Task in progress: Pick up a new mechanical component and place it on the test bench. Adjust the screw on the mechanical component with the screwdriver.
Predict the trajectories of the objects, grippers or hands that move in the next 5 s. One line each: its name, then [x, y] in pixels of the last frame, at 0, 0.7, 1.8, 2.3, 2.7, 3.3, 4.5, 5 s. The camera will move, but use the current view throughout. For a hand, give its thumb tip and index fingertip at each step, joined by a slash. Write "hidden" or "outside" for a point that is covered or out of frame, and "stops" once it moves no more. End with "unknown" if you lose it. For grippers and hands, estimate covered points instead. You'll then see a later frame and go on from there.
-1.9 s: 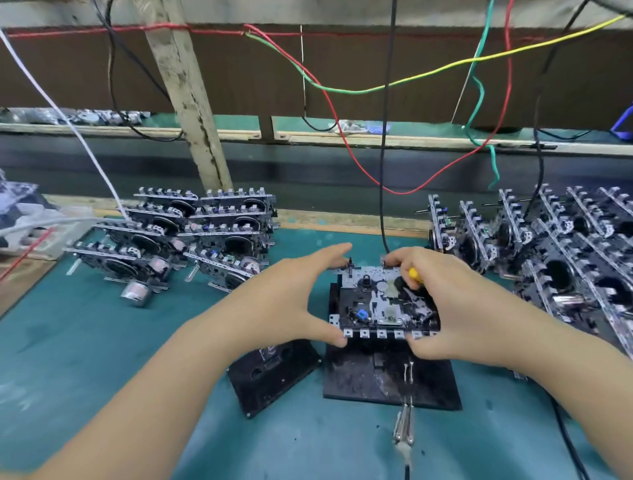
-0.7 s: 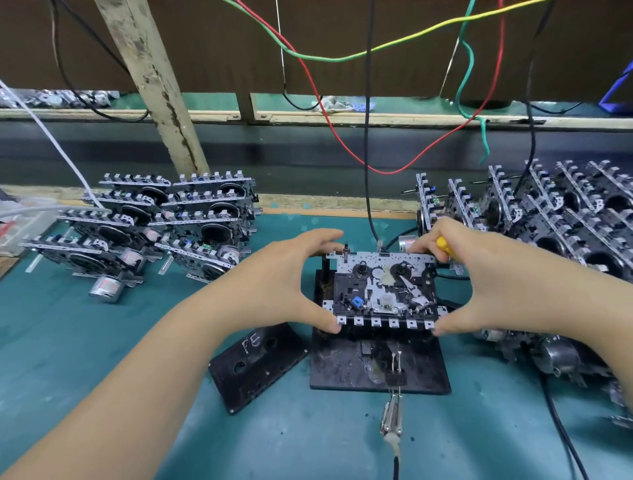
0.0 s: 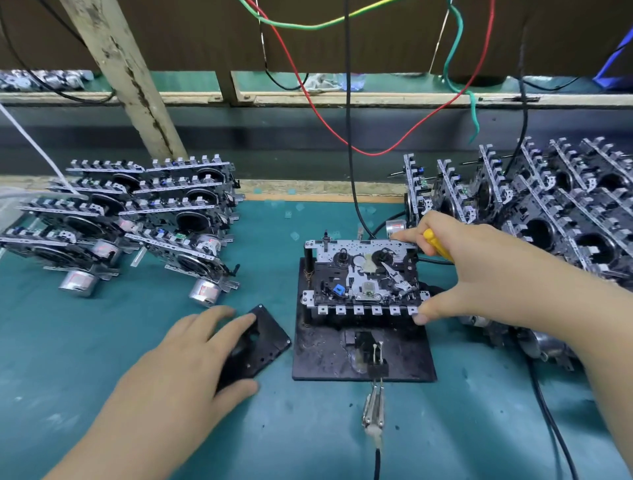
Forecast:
black cassette tape marked FE: [249, 348] [371, 255] [362, 256] [364, 256] [364, 254] [364, 251] [350, 261] [357, 257]
yellow-handled screwdriver: [435, 242] [457, 254] [445, 258] [450, 264] [475, 260] [531, 249] [382, 210] [388, 212]
metal test probe with black cable: [374, 408] [374, 408] [374, 408] [374, 350] [374, 346] [375, 340] [375, 342] [373, 336]
left hand: [271, 379]/[271, 307] [364, 271]/[375, 254] [347, 330]/[355, 271] [374, 333]/[365, 274] unknown
right hand: [408, 324]/[430, 262] [398, 269]/[444, 267] [415, 254]/[443, 275] [424, 272]/[443, 281] unknown

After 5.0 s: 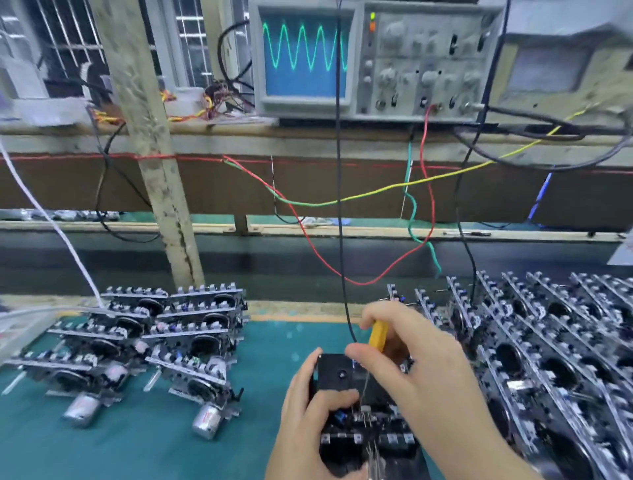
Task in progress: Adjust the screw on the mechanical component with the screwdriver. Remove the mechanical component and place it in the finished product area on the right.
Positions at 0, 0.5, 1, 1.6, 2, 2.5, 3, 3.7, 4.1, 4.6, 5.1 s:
metal cassette deck mechanism: [362, 414] [362, 414] [369, 410] [368, 412] [372, 413] [371, 416] [369, 411] [382, 412] [368, 373] [366, 399] [373, 415]
black cassette tape marked FE: [354, 378] [359, 377] [363, 378] [365, 380] [370, 382] [369, 384] [367, 381] [389, 385] hidden hidden hidden
yellow-handled screwdriver: [376, 341] [404, 331] [433, 410] [427, 407] [425, 407] [426, 408] [430, 413] [534, 437] [576, 415] [550, 419] [570, 422]
metal test probe with black cable: [374, 463] [374, 452] [363, 465] [356, 456] [366, 464] [368, 467] [359, 459] outside stops
left hand: [381, 457]/[368, 400] [365, 416]/[341, 361] [372, 456]/[356, 384] [366, 456]/[358, 388] outside/[364, 395] outside/[362, 391] [376, 466]/[364, 397] [413, 464]/[404, 348] [393, 354]/[386, 328] [372, 382]/[382, 338] [404, 412]/[386, 352]
right hand: [345, 348]/[357, 327] [378, 340]/[379, 331] [408, 454]/[400, 394] [399, 452]/[403, 399] [398, 441]/[407, 401] [398, 437]/[405, 395] [402, 444]/[409, 401] [544, 392]/[529, 428] [560, 390]/[547, 399] [538, 403]/[517, 403] [530, 400]/[535, 403]

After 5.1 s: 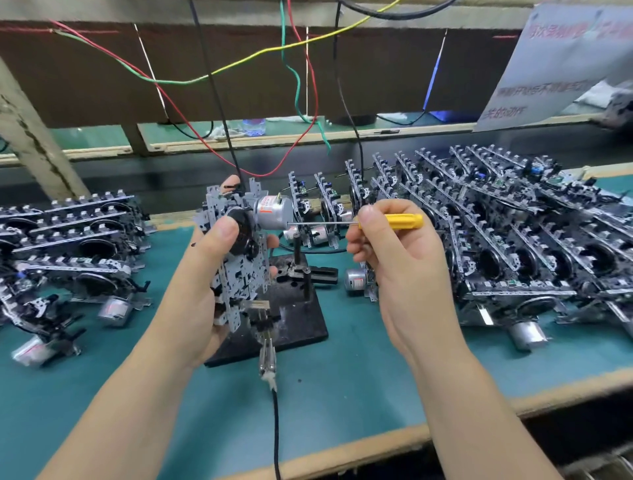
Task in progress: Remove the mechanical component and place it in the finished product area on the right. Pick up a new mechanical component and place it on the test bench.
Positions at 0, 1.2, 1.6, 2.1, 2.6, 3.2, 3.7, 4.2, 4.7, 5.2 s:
metal cassette deck mechanism: [240, 252] [229, 253] [226, 253] [227, 256] [217, 239] [279, 268] [278, 269] [256, 266] [255, 268] [262, 272]
black cassette tape marked FE: hidden hidden hidden hidden hidden [281, 243] [281, 244] [250, 243] [248, 244] [253, 246]
yellow-handled screwdriver: [391, 222] [375, 221] [371, 223] [368, 228] [405, 215] [379, 227] [358, 236] [315, 247] [310, 256] [313, 258]
metal test probe with black cable: [267, 358] [267, 358] [267, 358] [267, 358] [267, 358] [267, 358] [267, 358] [267, 358] [259, 304] [263, 305]
left hand: [248, 229]/[261, 209] [223, 223]/[265, 219] [219, 223]/[264, 221] [220, 226]/[261, 222] [226, 218]/[226, 174] [295, 288]/[294, 211] [294, 293]/[290, 214] [230, 280]/[248, 248] [276, 309]/[252, 261] [250, 298]/[234, 237]
right hand: [364, 213]/[368, 215] [352, 218]/[359, 215] [352, 218]/[357, 216] [350, 222]/[354, 219] [390, 205]/[390, 205] [364, 224]/[359, 237] [345, 232]/[340, 249] [296, 256]/[302, 263] [294, 294]/[280, 251] [277, 289]/[271, 246]

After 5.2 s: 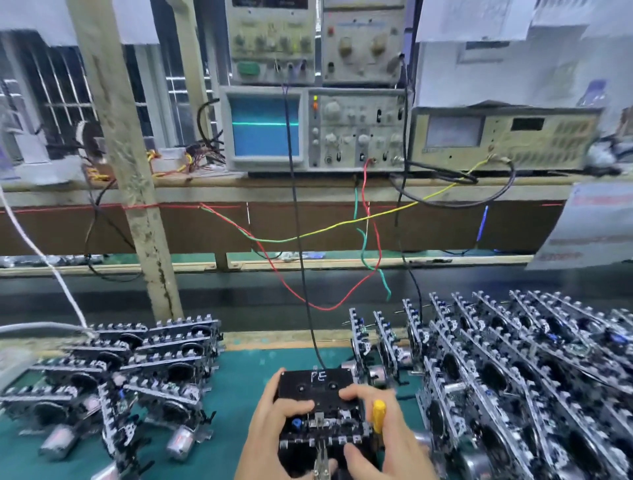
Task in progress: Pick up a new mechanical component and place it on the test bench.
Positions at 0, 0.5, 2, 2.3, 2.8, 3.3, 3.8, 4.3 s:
black cassette tape marked FE: [316, 390] [314, 381] [302, 377] [302, 377] [304, 377] [305, 377] [305, 378] [304, 387]
metal test probe with black cable: [321, 463] [324, 472] [316, 467] [316, 466] [318, 467] [317, 468] [318, 469] outside
left hand: [309, 451]/[296, 372] [338, 478]/[311, 399] [334, 477]/[319, 410] [335, 478]/[318, 411] [333, 477]/[322, 411] [334, 471]/[318, 406] [335, 468]/[319, 405] [313, 475]/[311, 412]
right hand: [340, 449]/[337, 398] [342, 450]/[345, 394] [350, 448]/[348, 404] [350, 448]/[347, 400] [349, 447]/[348, 396] [349, 446]/[348, 394] [346, 447]/[347, 395] [341, 446]/[343, 401]

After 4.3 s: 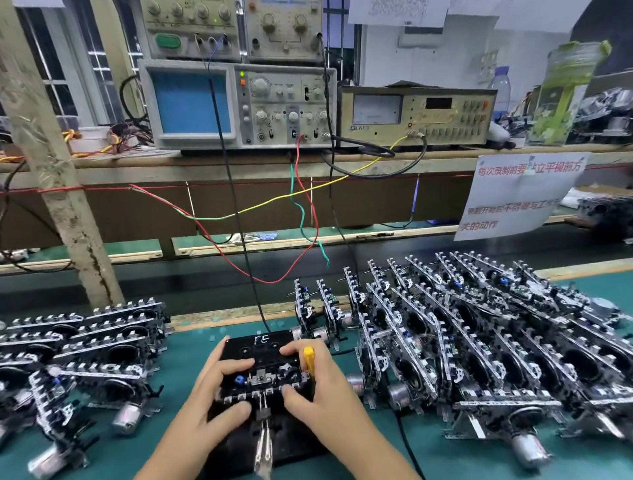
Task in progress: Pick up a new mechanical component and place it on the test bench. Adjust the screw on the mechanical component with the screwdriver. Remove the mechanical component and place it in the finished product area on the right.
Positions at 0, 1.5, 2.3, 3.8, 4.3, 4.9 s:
metal cassette deck mechanism: [262, 378] [284, 317] [581, 232] hidden hidden hidden
black cassette tape marked FE: [260, 352] hidden hidden [82, 437] stops
yellow-handled screwdriver: [310, 361] [322, 289] [630, 202] hidden hidden hidden
left hand: [257, 415]/[256, 364] [263, 368]/[261, 302] [559, 187]/[540, 212] unknown
right hand: [284, 389]/[286, 351] [284, 332]/[307, 309] [578, 234]/[609, 220] unknown

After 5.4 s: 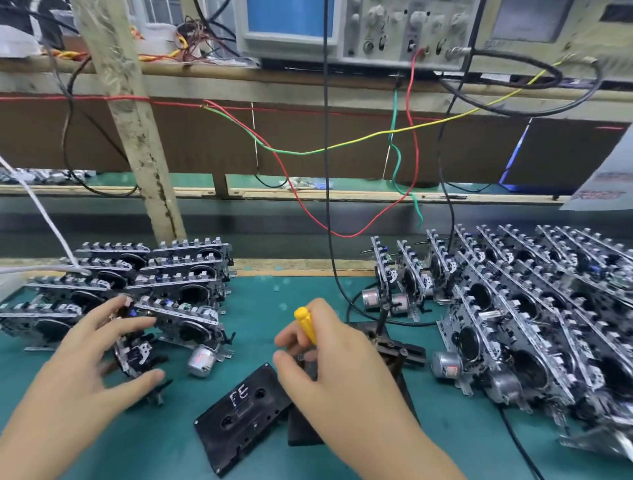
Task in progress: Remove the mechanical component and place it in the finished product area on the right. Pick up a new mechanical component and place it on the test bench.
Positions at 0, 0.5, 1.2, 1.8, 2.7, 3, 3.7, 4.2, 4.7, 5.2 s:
metal cassette deck mechanism: [136, 354] [156, 351] [292, 310] [342, 337] [350, 333] [349, 334] [356, 340] [356, 341] [358, 346] [358, 346]
black cassette tape marked FE: [243, 417] [243, 417] [243, 417] [243, 417] [243, 417] [243, 417] [362, 322] [363, 328] stops
yellow-handled screwdriver: [307, 325] [166, 331] [362, 294] [365, 299] [400, 287] [402, 297] [430, 286] [415, 298] [419, 304] [425, 320]
metal test probe with black cable: [370, 456] [370, 456] [370, 456] [370, 456] [370, 456] [370, 456] [370, 456] [370, 456] [370, 456] [364, 395]
left hand: [168, 380]/[155, 317] [156, 395]/[152, 306] [296, 321]/[263, 255] [331, 383]/[317, 270] [320, 374]/[309, 287] [314, 386]/[294, 293] [345, 327]/[356, 305] [334, 363]/[356, 294] [362, 421]/[359, 327] [372, 390]/[364, 337]
right hand: [275, 350]/[296, 346] [137, 375]/[167, 345] [299, 358]/[314, 302] [363, 373]/[374, 316] [394, 369]/[393, 306] [390, 373]/[403, 314] [392, 324]/[401, 300] [388, 296]/[401, 314] [396, 301]/[401, 318] [396, 310]/[411, 331]

